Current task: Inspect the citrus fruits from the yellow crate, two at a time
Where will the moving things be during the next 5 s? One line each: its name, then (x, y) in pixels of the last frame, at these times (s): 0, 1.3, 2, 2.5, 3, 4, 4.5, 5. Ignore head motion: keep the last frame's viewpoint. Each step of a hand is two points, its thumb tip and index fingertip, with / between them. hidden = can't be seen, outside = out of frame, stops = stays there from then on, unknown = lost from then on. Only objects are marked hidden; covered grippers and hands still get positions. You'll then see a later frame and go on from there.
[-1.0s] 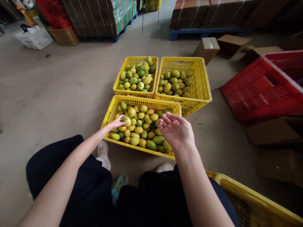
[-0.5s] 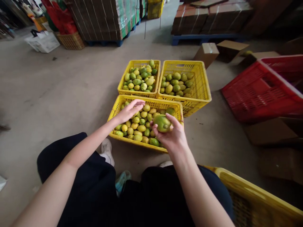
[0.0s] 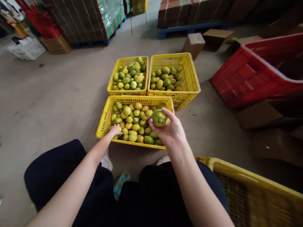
large green-yellow lemon: (160, 118) (112, 134) (90, 110) (94, 109) (113, 106) (92, 108) (103, 107) (108, 117)
smaller yellow lemon: hidden (117, 117) (117, 113) (118, 112) (120, 111) (115, 113) (118, 117) (121, 122)
left hand: (125, 134)/(122, 127) (119, 104)/(123, 113) (113, 102)/(123, 98) (112, 98)/(121, 94) (113, 103)/(125, 101) (111, 105)/(126, 101) (131, 117)/(137, 110) (128, 120)/(131, 120)
right hand: (161, 108)/(163, 110) (149, 115)/(140, 113) (137, 103)/(128, 104) (137, 102)/(128, 104) (145, 102)/(137, 102) (137, 105)/(130, 103) (140, 103)/(133, 104) unknown

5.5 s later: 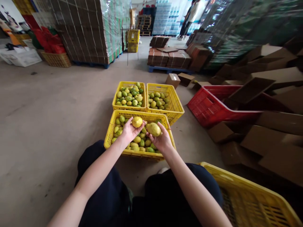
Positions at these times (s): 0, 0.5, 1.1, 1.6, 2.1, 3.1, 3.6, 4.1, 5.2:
large green-yellow lemon: (153, 129) (154, 131) (154, 132) (154, 132) (152, 133) (152, 133) (151, 132) (149, 129) (146, 129)
smaller yellow lemon: (137, 122) (140, 124) (139, 124) (136, 125) (136, 126) (140, 129) (142, 130) (139, 126) (136, 123)
left hand: (133, 117)/(140, 117) (139, 117)/(142, 118) (136, 116)/(144, 117) (135, 115)/(139, 119) (135, 116)/(138, 118) (138, 121)/(143, 125) (139, 122)/(144, 126) (136, 119)/(140, 123) (132, 115)/(137, 117)
right hand: (156, 123)/(151, 124) (154, 124)/(153, 124) (157, 124)/(155, 124) (156, 123)/(156, 124) (156, 123)/(153, 124) (157, 125)/(154, 128) (157, 125)/(153, 128) (154, 122)/(150, 125) (149, 120)/(146, 122)

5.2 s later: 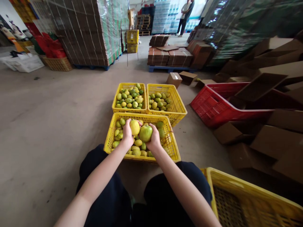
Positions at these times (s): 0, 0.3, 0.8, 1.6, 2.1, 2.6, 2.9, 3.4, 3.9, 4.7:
large green-yellow lemon: (146, 133) (145, 129) (147, 130) (147, 128) (148, 129) (148, 130) (148, 130) (148, 130) (149, 127) (148, 126)
left hand: (130, 120)/(136, 122) (129, 122)/(132, 121) (126, 121)/(130, 118) (131, 117)/(133, 116) (130, 119)/(135, 115) (131, 116)/(136, 116) (129, 120)/(135, 117) (129, 116)/(136, 118) (128, 120)/(138, 121) (133, 119)/(133, 119)
right hand: (149, 124)/(145, 126) (146, 123)/(146, 124) (148, 122)/(147, 124) (148, 121)/(145, 122) (150, 120)/(147, 122) (148, 122)/(145, 123) (149, 122)/(148, 123) (150, 124)/(148, 124) (152, 121)/(147, 122) (150, 121)/(152, 122)

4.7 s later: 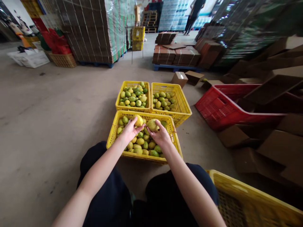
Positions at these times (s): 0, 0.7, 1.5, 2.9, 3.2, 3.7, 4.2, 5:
left hand: (138, 117)/(138, 118) (139, 113)/(136, 111) (144, 121)/(138, 113) (143, 118)/(138, 113) (137, 115)/(137, 117) (140, 119)/(137, 120) (137, 119)/(136, 119) (139, 120)/(139, 120)
right hand: (155, 120)/(156, 121) (150, 123)/(158, 117) (149, 126)/(157, 116) (146, 125)/(155, 114) (151, 124)/(152, 116) (152, 124)/(151, 121) (157, 122)/(153, 120) (155, 123)/(153, 119)

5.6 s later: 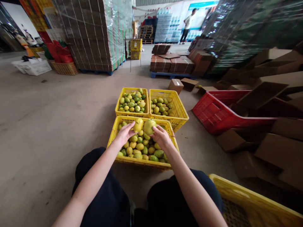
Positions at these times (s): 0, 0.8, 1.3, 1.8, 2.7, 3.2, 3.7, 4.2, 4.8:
large green-yellow lemon: (150, 127) (150, 125) (151, 128) (150, 130) (154, 134) (155, 136) (154, 136) stops
smaller yellow lemon: (138, 125) (139, 124) (140, 126) (134, 126) (139, 134) (140, 137) stops
left hand: (135, 123)/(136, 124) (135, 125)/(136, 120) (141, 125)/(142, 124) (135, 121)/(137, 122) (140, 125)/(145, 133) (142, 128)/(148, 137) (142, 129)/(147, 137) (142, 128)/(149, 134) (141, 127)/(150, 133)
right hand: (152, 127)/(153, 126) (156, 126)/(155, 125) (152, 127)/(151, 125) (153, 129)/(149, 126) (157, 125)/(151, 128) (157, 128)/(150, 131) stops

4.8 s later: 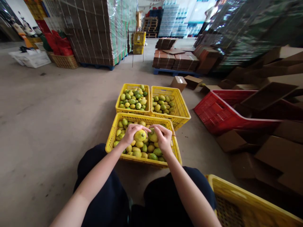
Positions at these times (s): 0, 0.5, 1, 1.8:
large green-yellow lemon: (153, 136) (153, 135) (153, 135) (153, 129)
smaller yellow lemon: (140, 136) (141, 136) (141, 136) (136, 124)
left hand: (142, 126)/(151, 132) (143, 127)/(151, 135) (142, 126)/(151, 132) (132, 119)/(139, 118)

